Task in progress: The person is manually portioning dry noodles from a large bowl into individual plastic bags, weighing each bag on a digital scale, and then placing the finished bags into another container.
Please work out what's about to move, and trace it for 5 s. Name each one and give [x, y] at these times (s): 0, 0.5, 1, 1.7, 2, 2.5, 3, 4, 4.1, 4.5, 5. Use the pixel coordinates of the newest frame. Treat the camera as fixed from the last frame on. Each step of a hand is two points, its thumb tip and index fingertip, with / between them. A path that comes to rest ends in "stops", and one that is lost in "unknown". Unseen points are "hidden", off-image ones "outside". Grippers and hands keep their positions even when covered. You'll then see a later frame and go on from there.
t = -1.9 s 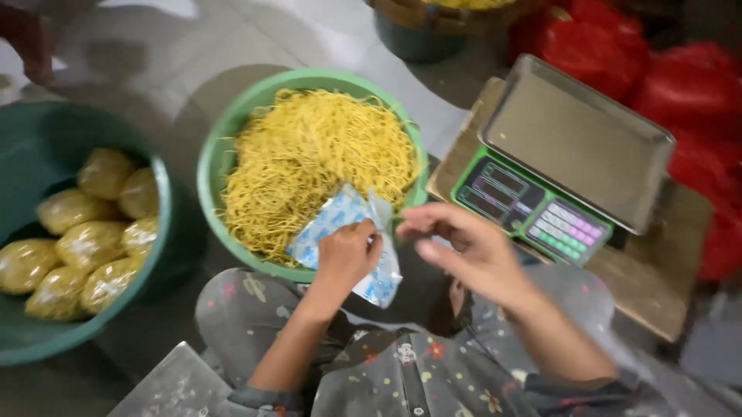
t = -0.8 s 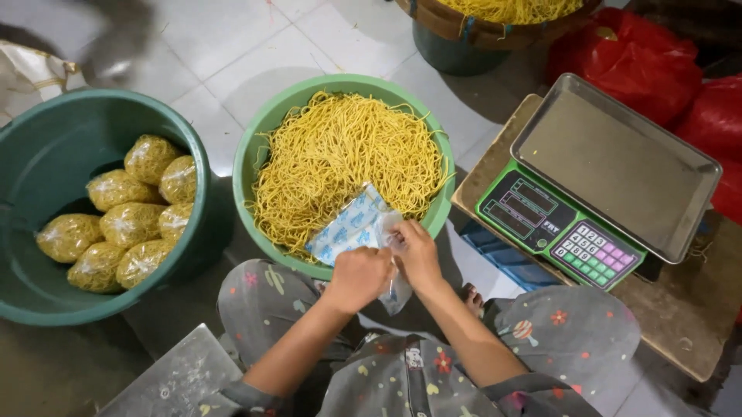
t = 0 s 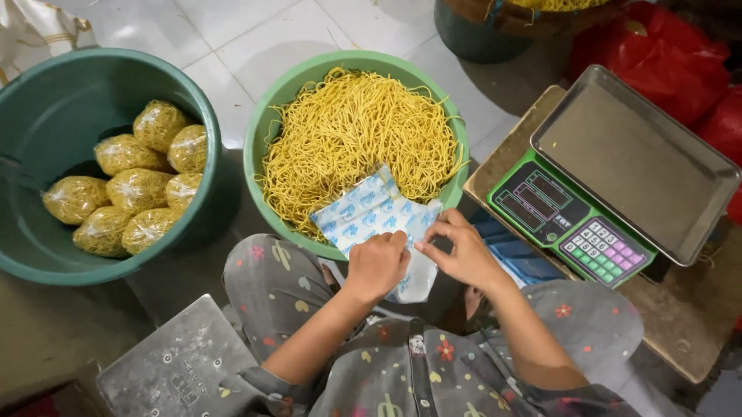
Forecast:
blue and white printed pack of plastic bags: [377, 229] [382, 246] [389, 249] [394, 244] [400, 244] [403, 250] [406, 247] [399, 234] [411, 234] [399, 233] [396, 232]
left hand: [400, 248]/[396, 251] [423, 234]/[441, 226] [422, 216]/[428, 209] [435, 211]/[431, 208] [442, 233]/[448, 226] [420, 203]/[423, 207] [411, 220]/[414, 228] [414, 238]/[437, 220] [409, 236]/[437, 219] [384, 231]/[412, 223] [380, 230]/[408, 223]
right hand: [422, 250]/[427, 244] [430, 262]/[435, 254] [436, 256]/[442, 250] [442, 243]/[449, 238] [446, 242]/[460, 241] [468, 261]/[466, 259] [474, 253]/[472, 236] [455, 269]/[445, 251] [466, 274]/[460, 266] [694, 279]/[707, 270] [657, 249]/[649, 241]

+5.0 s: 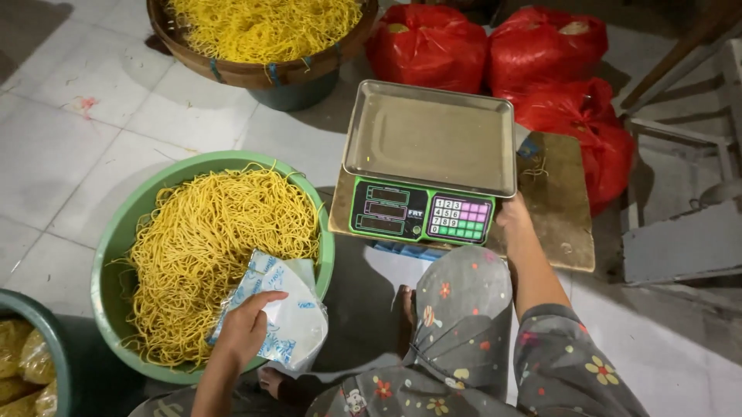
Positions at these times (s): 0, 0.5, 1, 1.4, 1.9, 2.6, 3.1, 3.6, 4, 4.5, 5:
blue and white printed pack of plastic bags: [275, 310] [278, 308] [280, 307] [282, 307] [279, 307] [275, 307] [273, 308] [281, 312] [275, 316] [256, 342] [374, 394]
left hand: [257, 320]/[282, 296] [262, 317]/[285, 294] [264, 317]/[287, 292] [265, 316]/[288, 292] [267, 315]/[289, 291] [269, 314]/[289, 291] [290, 312]/[293, 287] [321, 313]/[334, 289] [309, 326]/[337, 297] [303, 342]/[327, 307] [349, 373]/[384, 355]
right hand: [500, 184]/[493, 180] [500, 179]/[493, 175] [490, 205]/[491, 189] [485, 214]/[491, 195] [484, 213]/[491, 198] [485, 213]/[491, 194] [476, 210]/[490, 195] [353, 338]/[338, 327] [358, 321]/[356, 324] [371, 376]/[362, 364] outside

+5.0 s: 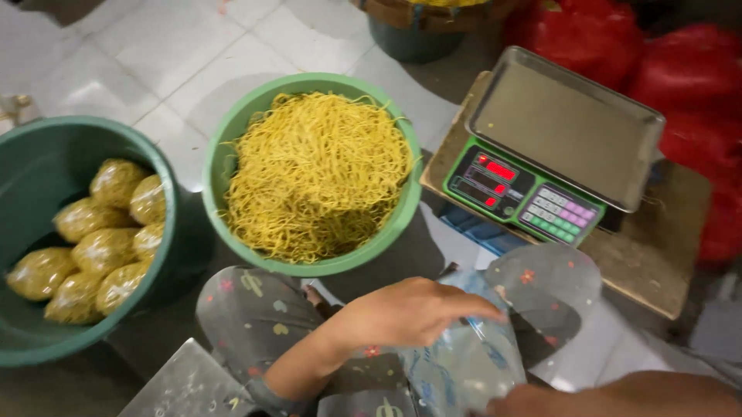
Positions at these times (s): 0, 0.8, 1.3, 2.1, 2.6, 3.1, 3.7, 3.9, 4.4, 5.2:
blue and white printed pack of plastic bags: [464, 347] [429, 309] [414, 276] [386, 287] stops
clear plastic bag: hidden [451, 300] [538, 252] [458, 270] [430, 262] [421, 262] [409, 242] [406, 253] [428, 246] [366, 147]
left hand: [449, 319]/[496, 315] [443, 281]/[458, 272] [437, 307]/[439, 309] [460, 270]/[433, 242] [393, 252]/[392, 253] [388, 249]/[386, 247] [406, 252]/[404, 255] [384, 243]/[391, 239] [462, 256]/[462, 248] [400, 215]/[401, 204]
right hand: outside/[468, 414] [463, 318]/[463, 321] [695, 161]/[681, 148] [440, 237]/[458, 240] [469, 241]/[485, 251] [431, 253]/[436, 253] [413, 269]/[409, 273] [435, 258]/[435, 251] [437, 235]/[435, 219] [361, 159]/[392, 135]

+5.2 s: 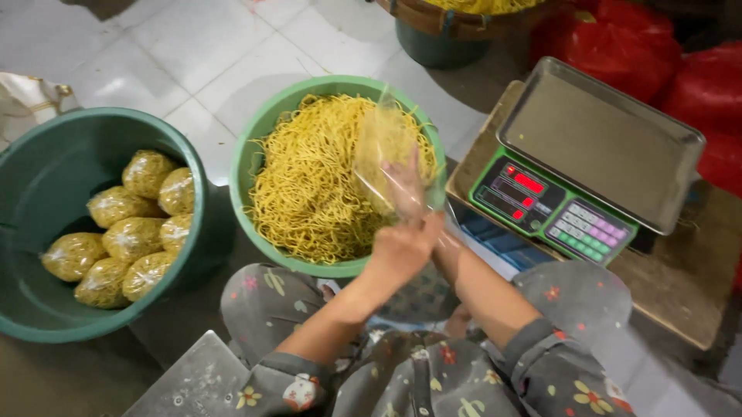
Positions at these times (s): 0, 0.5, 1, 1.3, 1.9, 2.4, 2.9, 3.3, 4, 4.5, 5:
clear plastic bag: [392, 156] [219, 95] [225, 121] [205, 116] [194, 132] [210, 138] [238, 101] [247, 119] [329, 96] [348, 103] [333, 128]
bunch of yellow noodles: [336, 180] [336, 180] [351, 174] [344, 104] [313, 159] [315, 169] [391, 149] [366, 191] [361, 166] [358, 120] [330, 126]
left hand: [423, 227]/[425, 216] [192, 140]/[196, 123] [176, 140]/[181, 128] [156, 146]/[157, 130] [141, 145]/[145, 133] [163, 138]/[165, 120] [209, 108]/[210, 94] [280, 110]/[279, 97] [340, 130]/[340, 123] [375, 146]/[374, 137] [384, 169]/[383, 163]
right hand: [385, 167]/[416, 145] [369, 117]/[383, 85] [370, 219]/[369, 193] [371, 115]/[385, 91] [335, 181]/[332, 130] [325, 195]/[331, 140] [365, 178]/[369, 133] [334, 183]/[334, 141] [354, 161]/[363, 126] [376, 121]/[373, 126] [324, 146]/[327, 118]

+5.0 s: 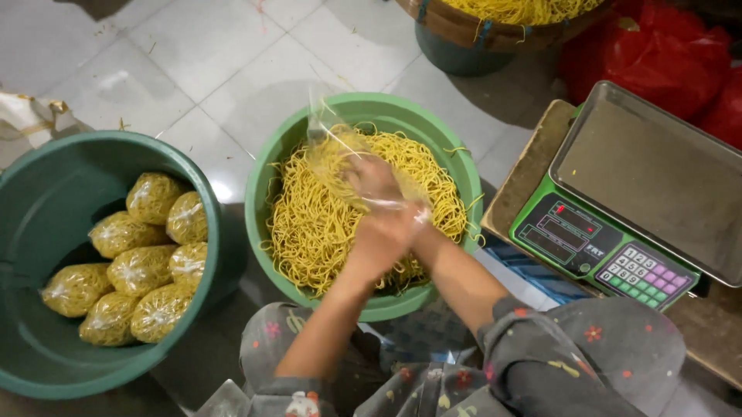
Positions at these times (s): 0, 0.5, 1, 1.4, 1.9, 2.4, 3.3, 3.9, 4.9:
clear plastic bag: [354, 162] [358, 170] [301, 84] [350, 185] [345, 177] [339, 183] [316, 222] [307, 200] [301, 192]
bunch of yellow noodles: [351, 164] [358, 175] [429, 100] [382, 199] [354, 176] [345, 211] [349, 189] [306, 200] [314, 199]
left hand: [410, 208]/[408, 201] [398, 200]/[398, 201] [387, 92]/[395, 88] [337, 154]/[339, 154] [425, 227]/[427, 225] [332, 165]/[341, 167] [284, 165]/[283, 171] [367, 204]/[369, 198] [342, 174]/[353, 178]
right hand: [342, 180]/[346, 148] [374, 238]/[407, 203] [448, 97]/[449, 65] [368, 185]/[386, 138] [356, 196]/[362, 164] [370, 221]/[362, 208] [368, 206]/[359, 145] [381, 272]/[343, 199] [349, 249]/[380, 180]

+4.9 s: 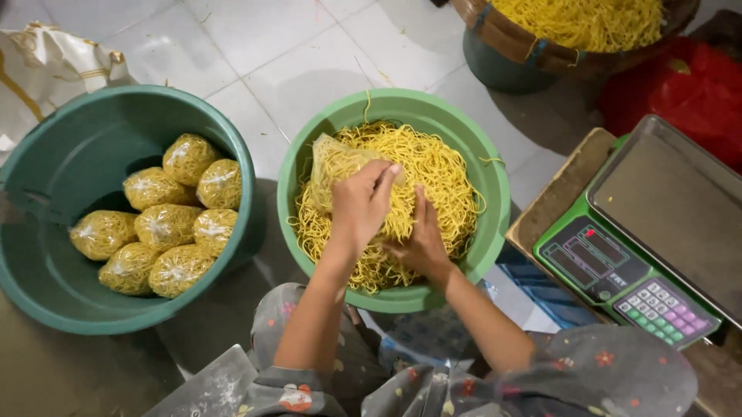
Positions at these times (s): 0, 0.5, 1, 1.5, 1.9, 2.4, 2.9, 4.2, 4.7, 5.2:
clear plastic bag: [348, 176] [390, 211] [366, 217] [339, 220] [341, 216] [338, 218] [344, 224] [338, 231] [356, 280] [358, 283]
bunch of yellow noodles: [359, 185] [413, 206] [379, 222] [340, 222] [370, 216] [403, 216] [344, 223] [356, 230] [371, 277] [392, 278]
left hand: [391, 165]/[399, 171] [383, 156]/[395, 158] [373, 179]/[372, 178] [416, 216]/[411, 225] [384, 172]/[380, 182] [390, 174]/[391, 184] [425, 215]/[417, 221] [379, 242]/[384, 230] [391, 288]/[402, 277] [389, 295]/[386, 281]
right hand: [381, 240]/[420, 179] [426, 222]/[438, 156] [390, 220]/[388, 205] [385, 196]/[378, 183] [403, 239]/[412, 202] [411, 223]/[426, 183] [389, 230]/[399, 219] [428, 227]/[435, 187] [410, 165]/[401, 172] [439, 158]/[432, 158]

